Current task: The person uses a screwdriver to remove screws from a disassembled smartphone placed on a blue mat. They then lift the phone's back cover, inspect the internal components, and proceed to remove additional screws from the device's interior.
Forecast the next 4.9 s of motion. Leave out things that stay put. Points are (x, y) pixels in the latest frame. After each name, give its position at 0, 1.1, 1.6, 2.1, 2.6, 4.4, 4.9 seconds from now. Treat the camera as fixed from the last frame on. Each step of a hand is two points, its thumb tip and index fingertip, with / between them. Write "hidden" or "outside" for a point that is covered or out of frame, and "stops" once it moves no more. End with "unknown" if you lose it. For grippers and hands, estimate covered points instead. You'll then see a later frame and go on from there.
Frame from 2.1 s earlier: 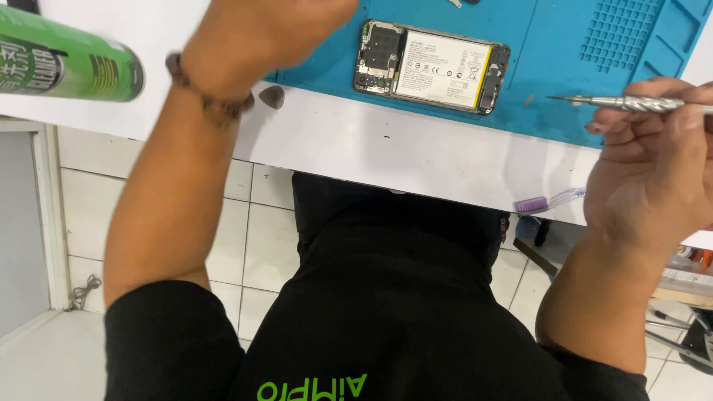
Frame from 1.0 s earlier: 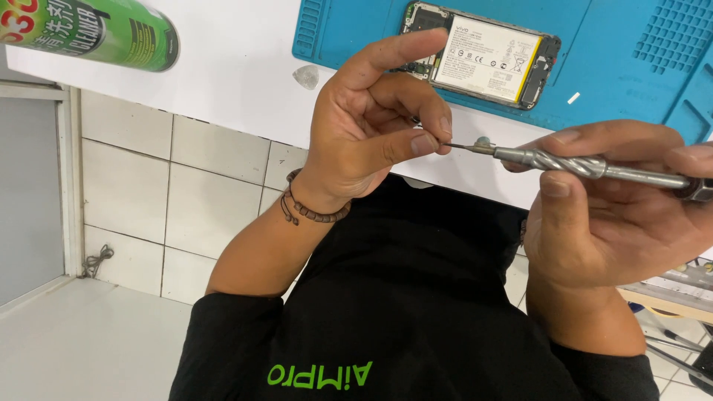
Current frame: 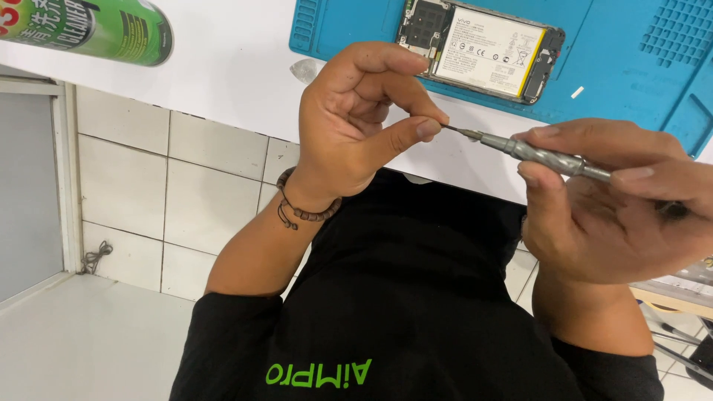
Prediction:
silver precision screwdriver: (566, 164) (486, 34) (481, 34) (439, 42) (441, 46) (673, 15) (673, 15)
left hand: (438, 127)/(420, 68) (412, 104)/(409, 74) stops
right hand: (530, 160)/(635, 169) (467, 43)/(484, 24) (464, 48)/(469, 36) (405, 71)/(461, 11) (412, 51)/(472, 40) outside (568, 52)/outside

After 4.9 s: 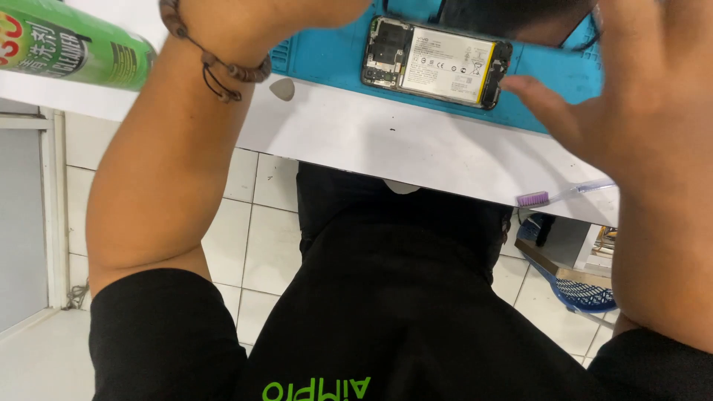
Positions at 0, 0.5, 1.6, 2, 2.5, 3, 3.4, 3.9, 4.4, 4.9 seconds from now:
opened smartphone: (437, 63) (437, 63) (444, 67) (439, 63) (447, 42) (469, 41) (483, 51) (494, 62) (489, 63) (448, 66)
dark phone back frame with metal plate: (490, 20) (433, 62) (434, 64) (431, 65) (439, 43) (461, 44) (478, 53) (500, 44) (499, 50) (447, 46)
right hand: (514, 66)/outside (464, 110)/(480, 36) (460, 111)/(465, 48) (459, 109)/(471, 55) (491, 63)/(487, 41) (497, 49)/(489, 30) (515, 53)/(512, 36) (541, 56)/(540, 70) (498, 62)/(510, 36) (487, 73)/(490, 59)

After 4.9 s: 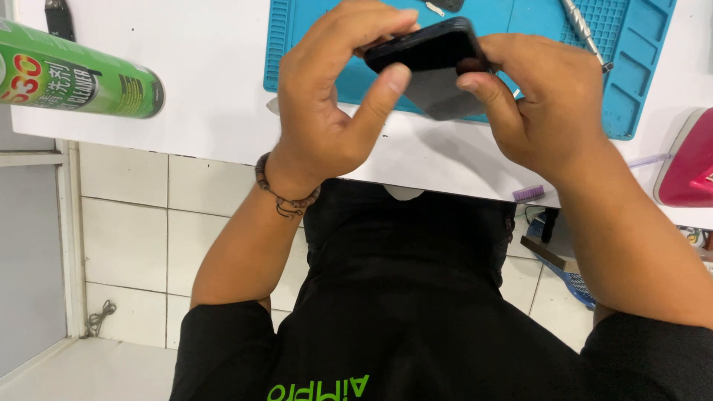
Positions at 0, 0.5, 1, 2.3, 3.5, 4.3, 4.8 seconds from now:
opened smartphone: (435, 67) (419, 87) (441, 94) (443, 78) (436, 126) (444, 134) (441, 130)
dark phone back frame with metal plate: (426, 45) (419, 80) (441, 92) (443, 75) (438, 126) (449, 130) (448, 125)
left hand: (406, 62)/(406, 19) (381, 80)/(386, 74) (403, 100)/(401, 92) (422, 78)/(432, 66) (411, 162)/(395, 92) (406, 200)/(351, 44) (406, 195)/(361, 42)
right hand: (468, 68)/(470, 55) (420, 97)/(429, 59) (436, 105)/(445, 69) (446, 73)/(451, 61) (460, 145)/(456, 119) (434, 182)/(435, 133) (435, 190)/(429, 131)

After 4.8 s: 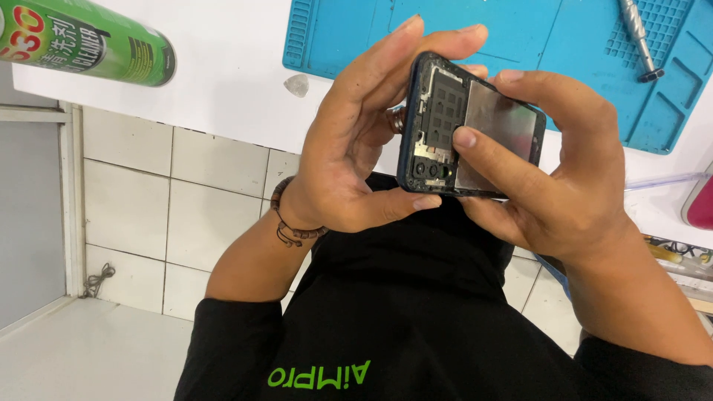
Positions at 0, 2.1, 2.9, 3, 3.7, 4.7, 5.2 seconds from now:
opened smartphone: (474, 130) (495, 77) stops
dark phone back frame with metal plate: (481, 126) (495, 77) stops
left hand: (438, 203)/(413, 31) (436, 69)/(442, 46) (467, 87)/(463, 67) (461, 88)/(455, 73) (458, 75)/(455, 70) (458, 98)/(452, 82) (456, 95)/(453, 78)

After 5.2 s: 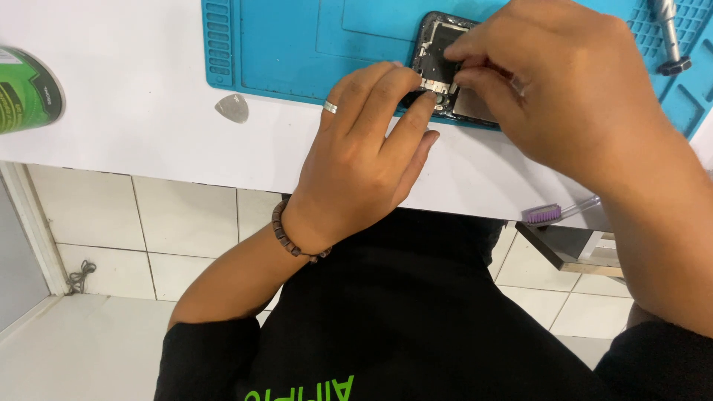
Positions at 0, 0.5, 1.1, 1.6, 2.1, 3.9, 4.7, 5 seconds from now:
silver precision screwdriver: (665, 16) (665, 16) (665, 16) (665, 16) (665, 16) outside (634, 188) (601, 192)
left hand: (432, 123)/(427, 101) (436, 113)/(428, 92) (432, 106)/(430, 86) (431, 102)/(427, 92) (448, 121)/(442, 75) outside (453, 149)/(446, 99) (451, 136)/(438, 95)
right hand: (474, 63)/(459, 61) (465, 60)/(458, 67) (480, 49)/(456, 62) (467, 43)/(471, 55) (461, 58)/(479, 53) outside (600, 173)/outside (571, 170)/(704, 201)

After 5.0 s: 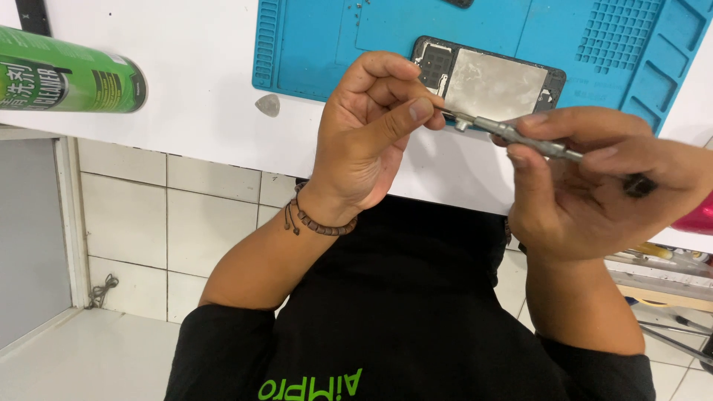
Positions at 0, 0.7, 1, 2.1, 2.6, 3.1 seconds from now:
silver precision screwdriver: (544, 146) (505, 38) (503, 39) (485, 51) (497, 41) (485, 45)
left hand: (425, 106)/(415, 75) (435, 88)/(453, 24) (437, 85)/(450, 32) unknown
right hand: (521, 132)/(616, 141) (481, 54)/(498, 41) (478, 53)/(494, 48) (460, 58)/(499, 40) (465, 58)/(512, 46) (458, 63)/(494, 39)

